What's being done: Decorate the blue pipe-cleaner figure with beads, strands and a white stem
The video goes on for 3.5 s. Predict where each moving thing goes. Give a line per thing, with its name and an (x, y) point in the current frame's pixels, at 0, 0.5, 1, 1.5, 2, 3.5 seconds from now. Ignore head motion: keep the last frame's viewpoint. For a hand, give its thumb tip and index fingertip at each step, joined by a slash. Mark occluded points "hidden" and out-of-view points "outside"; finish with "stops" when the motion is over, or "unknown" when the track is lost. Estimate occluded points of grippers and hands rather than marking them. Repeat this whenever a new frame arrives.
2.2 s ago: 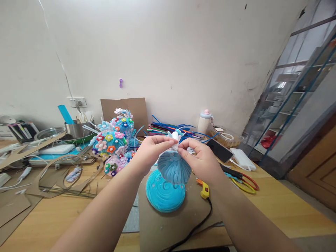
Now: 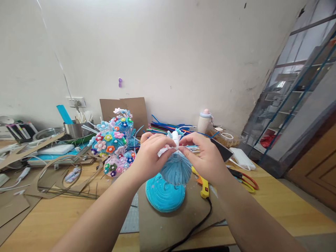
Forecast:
blue pipe-cleaner figure with white stem and round base: (171, 175) (170, 175) (170, 175) (170, 177) (169, 177) (171, 161)
right hand: (180, 146)/(179, 147) (177, 148)/(174, 144) (177, 147)/(171, 146) (174, 150)/(172, 155) (177, 154)/(172, 155) (176, 144)/(177, 150)

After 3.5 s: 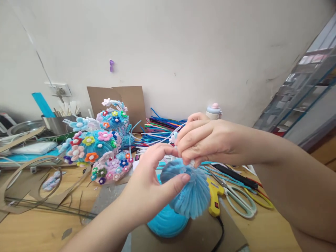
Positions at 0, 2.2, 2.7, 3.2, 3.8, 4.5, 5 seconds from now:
blue pipe-cleaner figure with white stem and round base: (181, 196) (173, 193) (172, 192) (177, 188) (177, 182) (176, 185) (177, 186)
left hand: (189, 175)/(183, 158) (138, 191)/(138, 177) (144, 185)/(150, 179) (144, 190)/(148, 182) (145, 189)/(148, 185) stops
right hand: (190, 167)/(189, 173) (222, 212)/(199, 206) (212, 205)/(192, 198) (210, 195)/(192, 189) (204, 185)/(190, 180) (212, 193)/(199, 182) (231, 206)/(222, 199)

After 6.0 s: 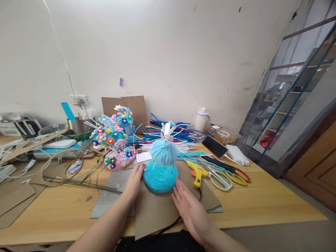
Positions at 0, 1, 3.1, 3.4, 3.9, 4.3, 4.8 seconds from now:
left hand: (144, 165)/(146, 165) (141, 177)/(142, 166) (152, 176)/(151, 166) (151, 175)/(151, 168) (147, 144)/(147, 146) (154, 142)/(154, 144) (155, 139)/(156, 141)
right hand: (183, 185)/(176, 178) (180, 175)/(176, 167) (184, 194)/(180, 180) (186, 196)/(181, 183) (182, 139)/(177, 138) (161, 134)/(157, 134) (161, 134)/(157, 135)

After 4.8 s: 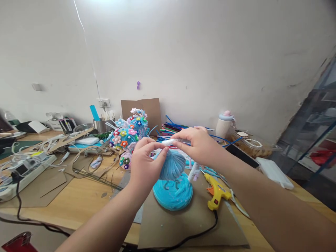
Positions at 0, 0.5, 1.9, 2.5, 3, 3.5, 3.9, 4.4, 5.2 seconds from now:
left hand: (166, 147)/(167, 149) (166, 147)/(168, 150) (171, 149)/(170, 151) (169, 145)/(169, 141) (168, 145)/(169, 142) (169, 146)/(169, 143) (171, 143)/(171, 143) stops
right hand: (173, 142)/(169, 142) (174, 140)/(170, 143) (175, 140)/(170, 142) (176, 139)/(171, 137) (177, 151)/(175, 152) (172, 149)/(170, 151) stops

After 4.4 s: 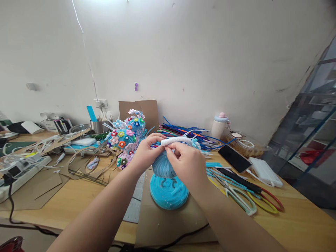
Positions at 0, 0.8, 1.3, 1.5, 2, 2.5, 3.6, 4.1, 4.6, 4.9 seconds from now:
left hand: (167, 144)/(169, 146) (167, 145)/(168, 146) (167, 145)/(167, 146) (168, 145)/(168, 146) (167, 146)/(168, 147) (169, 146)/(167, 148) (168, 152)/(168, 147) (166, 155)/(166, 150) (167, 163)/(175, 146) (160, 149)/(168, 144)
right hand: (169, 148)/(167, 151) (168, 148)/(166, 151) (170, 148)/(166, 148) (171, 141)/(167, 142) (170, 139)/(166, 142) (170, 141)/(166, 143) (171, 142)/(166, 143) (199, 161)/(190, 156) (181, 169)/(175, 157) (170, 168)/(173, 149)

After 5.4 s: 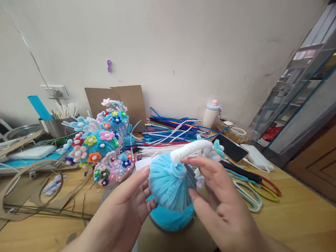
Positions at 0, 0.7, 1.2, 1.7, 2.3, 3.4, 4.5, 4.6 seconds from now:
blue pipe-cleaner figure with white stem and round base: (172, 190) (167, 195) (165, 194) (167, 189) (174, 192) (175, 186) stops
left hand: (151, 169)/(164, 167) (160, 192)/(162, 174) (155, 188)/(161, 172) (150, 172)/(154, 165) (133, 162)/(129, 153) (150, 218)/(156, 178) outside/(151, 206) (154, 251)/(146, 206)
right hand: (192, 188)/(187, 162) (180, 185)/(178, 164) (177, 180)/(174, 162) (183, 192)/(181, 167) (204, 214)/(202, 183) (213, 223)/(199, 210) (204, 192)/(195, 187) (212, 193)/(200, 184)

